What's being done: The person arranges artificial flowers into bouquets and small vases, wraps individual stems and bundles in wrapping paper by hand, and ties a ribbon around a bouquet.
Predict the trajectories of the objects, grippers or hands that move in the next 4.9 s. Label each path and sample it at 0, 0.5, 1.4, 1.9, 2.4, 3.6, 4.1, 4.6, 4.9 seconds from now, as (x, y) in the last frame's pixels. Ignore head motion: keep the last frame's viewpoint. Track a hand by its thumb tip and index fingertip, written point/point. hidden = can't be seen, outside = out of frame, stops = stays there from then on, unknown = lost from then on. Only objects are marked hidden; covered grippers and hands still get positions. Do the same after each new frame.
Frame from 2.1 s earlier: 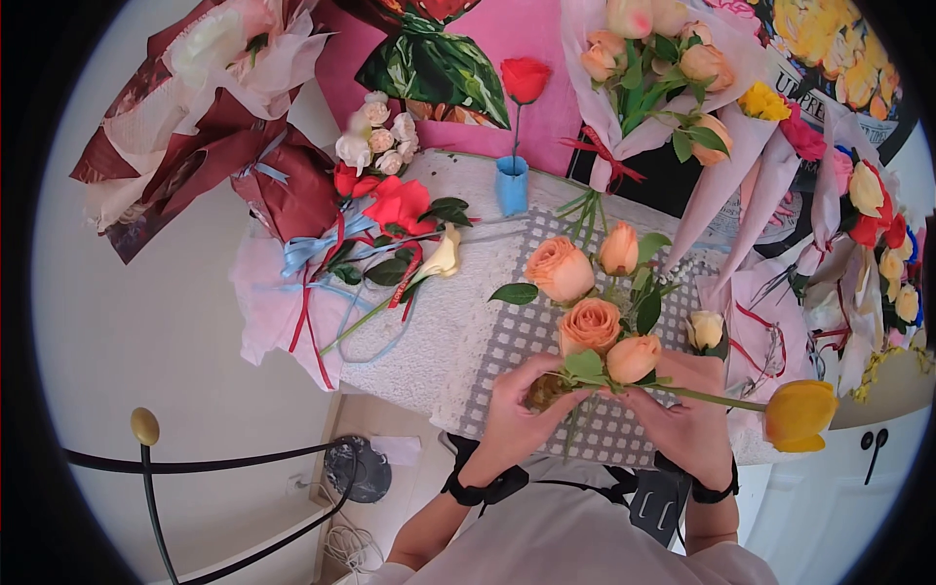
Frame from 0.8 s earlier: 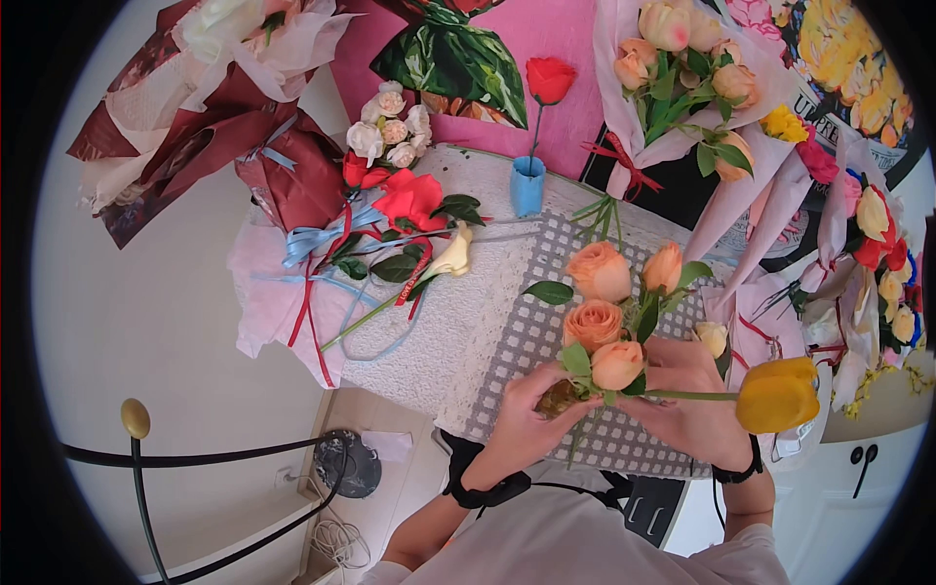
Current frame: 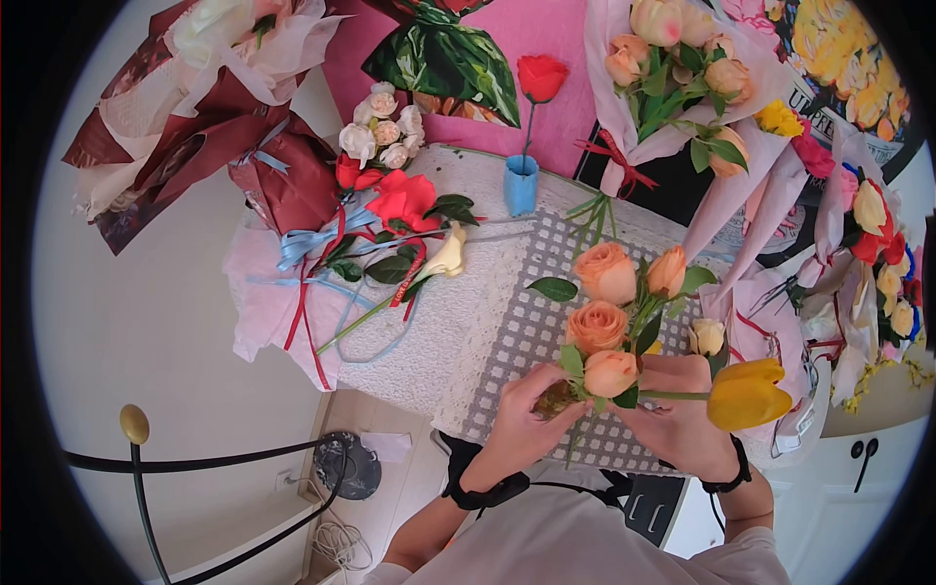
small glass vase with peach roses: (591, 351) (590, 358) (591, 354) (586, 351) (594, 355) (593, 350) (586, 348) (584, 346) (593, 331)
large yellow tulip: (734, 395) (708, 425) (678, 408) (670, 414) (672, 423) (672, 419) (665, 433) (663, 421) (587, 384)
left hand: (586, 406)/(577, 383) (579, 405)/(575, 383) (577, 402)/(575, 378) (578, 405)/(579, 375) (582, 405)/(575, 382) (581, 406)/(578, 378) (579, 404)/(576, 379) (581, 401)/(575, 380) (572, 385)/(565, 362)
right hand: (610, 403)/(608, 388) (607, 417)/(602, 397) (598, 410)/(605, 387) (569, 412)/(602, 402) (597, 408)/(609, 383) (591, 403)/(603, 379) (583, 404)/(595, 383) (589, 411)/(598, 386) (636, 416)/(654, 396)

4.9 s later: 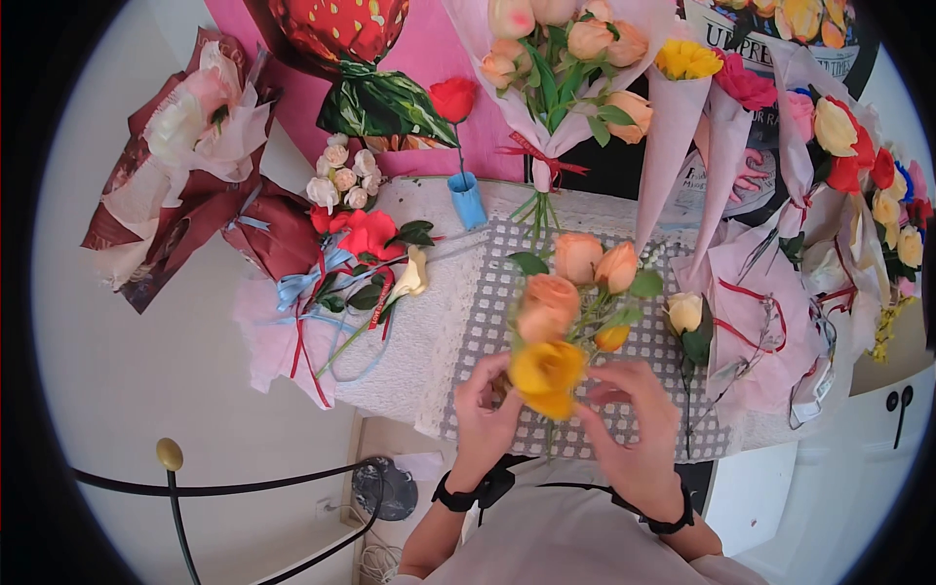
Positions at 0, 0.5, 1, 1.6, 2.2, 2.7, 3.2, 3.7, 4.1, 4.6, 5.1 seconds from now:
small glass vase with peach roses: (544, 325) (474, 327) (479, 329) (479, 343) (467, 374) (450, 356) (433, 358) (482, 369) (568, 327) (577, 304) (578, 303)
large yellow tulip: (546, 377) (382, 288) (381, 332) (376, 366) (404, 449) (362, 410) (334, 393) (419, 437) (522, 344) (561, 318) (590, 322)
small yellow tulip with lacy green sprigs: (600, 336) (600, 336) (597, 324) (694, 339) (705, 351) (723, 366) (723, 373) (709, 381) (765, 368) (707, 294) (667, 293)
left hand: (530, 380)/(520, 358) (496, 364)/(489, 342) (502, 372)/(492, 353) (493, 376)/(490, 361) (496, 400)/(483, 385) (498, 380)/(488, 382) (467, 372)/(466, 374) (503, 390)/(509, 386) (552, 371)/(561, 359) (556, 385)/(566, 349) (577, 378)/(562, 357)
right hand: (578, 403)/(591, 382) (545, 426)/(583, 416) (579, 427)/(595, 424) (603, 399)/(610, 396) (607, 406)/(619, 399) (613, 405)/(642, 384) (606, 402)/(624, 376) (602, 402)/(612, 384) (638, 372)/(643, 354) (593, 365)/(591, 350) (587, 361)/(595, 327)

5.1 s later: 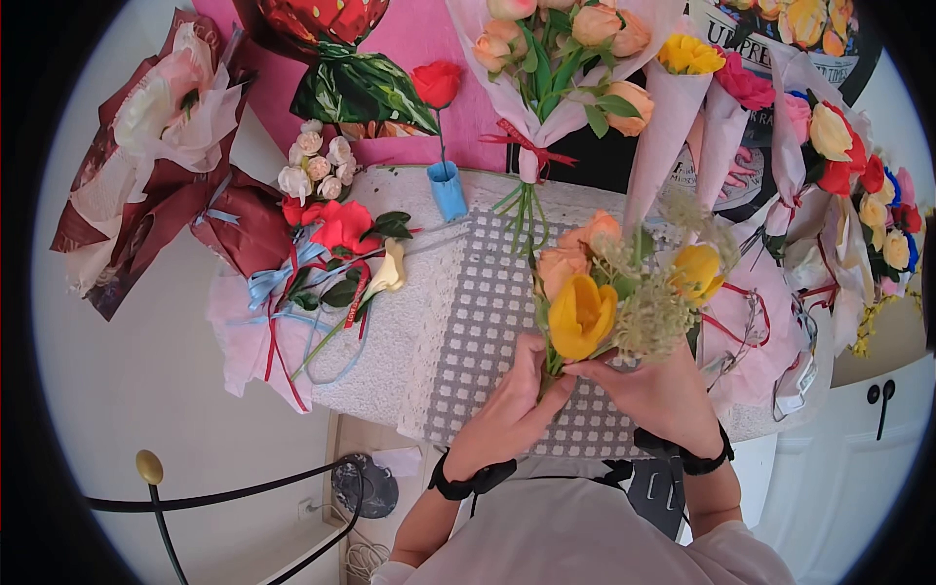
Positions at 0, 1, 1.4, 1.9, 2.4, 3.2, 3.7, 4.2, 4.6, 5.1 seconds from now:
small glass vase with peach roses: (567, 300) (590, 308) (592, 321) (600, 316) (596, 308) (594, 308) (604, 317) (607, 317) (596, 321) (607, 321)
large yellow tulip: (581, 319) (609, 343) (624, 372) (624, 361) (603, 333) (606, 341) (621, 365) (601, 360) (564, 336) (611, 372)
small yellow tulip with lacy green sprigs: (667, 292) (679, 306) (688, 317) (695, 315) (695, 320) (702, 321) (713, 313) (723, 338) (730, 342) (711, 337)
left hand: (568, 377)/(552, 356) (568, 381)/(565, 361) (575, 387)/(574, 361) (589, 368)/(576, 352) (583, 366)/(579, 349) (579, 368)/(573, 354) (582, 380)/(580, 362) (585, 381)/(584, 362) (591, 365)/(589, 360) (582, 388)/(584, 362)
right hand: (582, 362)/(590, 327) (608, 372)/(624, 326) (617, 380)/(632, 338) (625, 378)/(645, 332) (621, 376)/(640, 341) (634, 360)/(655, 329) (639, 355)/(656, 332) (646, 360)/(658, 346) (645, 364)/(659, 349) (634, 361)/(642, 340)

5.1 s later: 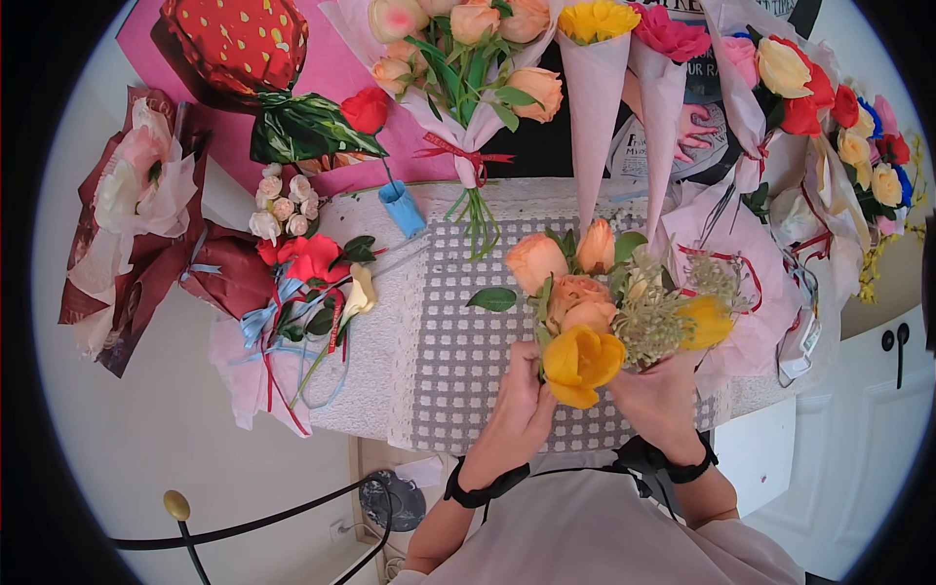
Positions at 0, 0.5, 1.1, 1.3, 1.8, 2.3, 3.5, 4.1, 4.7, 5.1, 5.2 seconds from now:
small glass vase with peach roses: (567, 313) (559, 321) (550, 322) (543, 327) (511, 331) (416, 342) (430, 343) (459, 345) (452, 361) (509, 336) (521, 341)
large yellow tulip: (579, 364) (580, 390) (543, 398) (538, 409) (494, 415) (383, 428) (377, 419) (429, 434) (541, 290) (593, 254) (602, 256)
small yellow tulip with lacy green sprigs: (673, 317) (653, 328) (630, 363) (626, 369) (600, 367) (502, 367) (509, 391) (543, 388) (461, 267) (491, 251) (500, 253)
white lily of the valley stem: hidden hidden hidden hidden (573, 259) (573, 259) (697, 358) (677, 349) (724, 366) (760, 314) (753, 285)
left hand: (552, 384)/(548, 357) (545, 397)/(540, 362) (555, 406)/(532, 363) (554, 416)/(521, 361) (536, 410)/(539, 391) (471, 389)/(471, 375) (462, 401)/(464, 386) (472, 413)/(472, 388) (513, 372)/(507, 364) (543, 375)/(539, 349) (543, 382)/(548, 361)
right hand: (590, 353)/(597, 330) (580, 364)/(589, 338) (584, 391)/(598, 348) (587, 400)/(595, 350) (559, 409)/(565, 363) (558, 373)/(580, 371) (565, 402)/(569, 388) (538, 400)/(542, 394) (582, 380)/(585, 373) (605, 357)/(604, 348) (601, 354)/(598, 342)

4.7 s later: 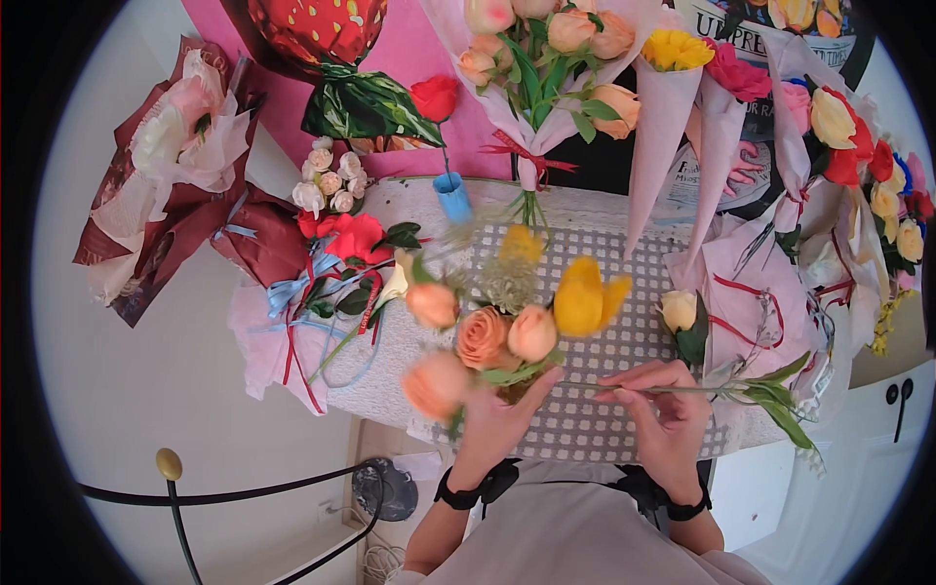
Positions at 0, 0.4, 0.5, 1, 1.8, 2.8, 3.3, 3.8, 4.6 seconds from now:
small glass vase with peach roses: (490, 358) (550, 340) (560, 346) (593, 373) (574, 373) (569, 387) (573, 392) (567, 377) (560, 378)
large yellow tulip: (586, 300) (641, 272) (648, 275) (669, 287) (646, 283) (643, 295) (636, 292) (645, 300) (636, 297)
small yellow tulip with lacy green sprigs: (512, 266) (545, 255) (552, 258) (562, 281) (556, 279) (551, 290) (554, 291) (573, 283) (570, 287)
white lily of the valley stem: (753, 390) (790, 346) (787, 319) (780, 290) (757, 327) (743, 355) (741, 326) (739, 324) (712, 334)
left hand: (549, 376)/(543, 368) (579, 382)/(576, 357) (576, 389)/(582, 370) (592, 426)/(591, 403) (557, 409)/(563, 399) (549, 435)/(551, 418) (554, 438)/(556, 412) (584, 404)/(591, 393) (576, 419)/(591, 399)
right hand: (620, 391)/(624, 384) (646, 371)/(648, 361) (643, 367)/(643, 355) (647, 366)/(652, 348) (632, 382)/(638, 371) (658, 378)/(660, 353) (687, 344)/(683, 322) (678, 351)/(690, 323) (651, 364)/(649, 347)

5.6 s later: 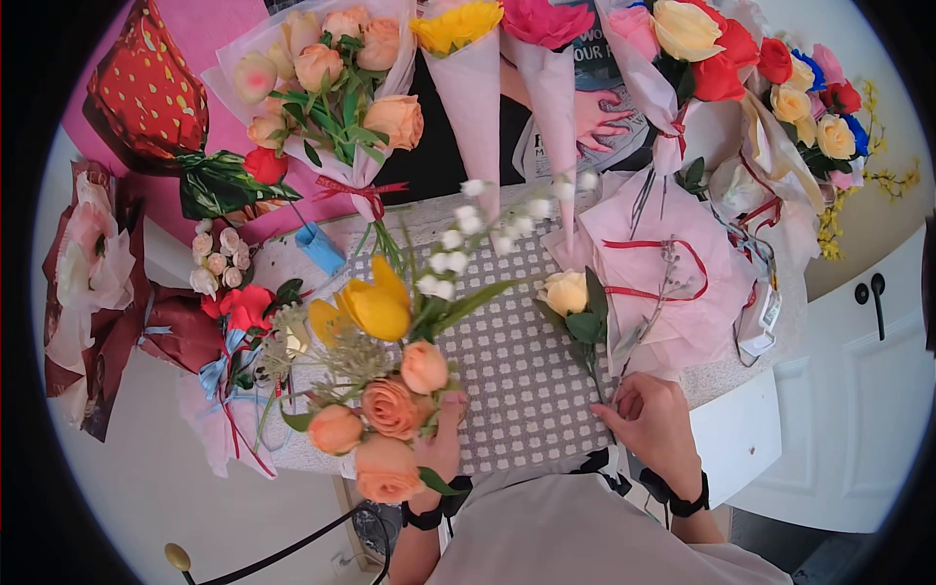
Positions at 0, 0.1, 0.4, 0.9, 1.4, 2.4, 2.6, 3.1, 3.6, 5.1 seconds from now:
small glass vase with peach roses: (401, 412) (393, 409) (380, 409) (388, 421) (415, 420) (433, 391) (459, 361) (420, 360) (448, 355) (419, 350)
large yellow tulip: (376, 304) (365, 303) (357, 301) (364, 315) (377, 314) (351, 320) (369, 322) (316, 359) (349, 339) (337, 304)
small yellow tulip with lacy green sprigs: (325, 339) (318, 339) (307, 336) (318, 352) (329, 364) (340, 407) (401, 430) (382, 438) (402, 428) (370, 386)
white lily of the valley stem: (450, 278) (431, 277) (418, 277) (427, 285) (443, 272) (379, 245) (371, 242) (277, 295) (319, 268) (317, 254)
gray berry twig: (651, 310) (650, 310) (638, 305) (705, 399) (684, 348) (596, 331) (602, 326) (631, 326) (625, 317) (527, 302)
left hand: (446, 386)/(447, 386) (447, 384)/(448, 383) (443, 384)/(441, 379) (451, 397)/(439, 377) (452, 387)/(452, 380) (453, 434)/(451, 421) (447, 428)/(441, 410) (424, 407)/(435, 399) (448, 411)/(447, 401) (442, 403)/(445, 399)
right hand: (601, 409)/(628, 405) (600, 411)/(626, 407) (590, 418)/(609, 416) (583, 420)/(603, 421) (580, 420)/(597, 415) (528, 460)/(552, 444) (534, 449)/(555, 433) (549, 430)/(547, 420) (533, 426)/(544, 421) (425, 372)/(429, 364)

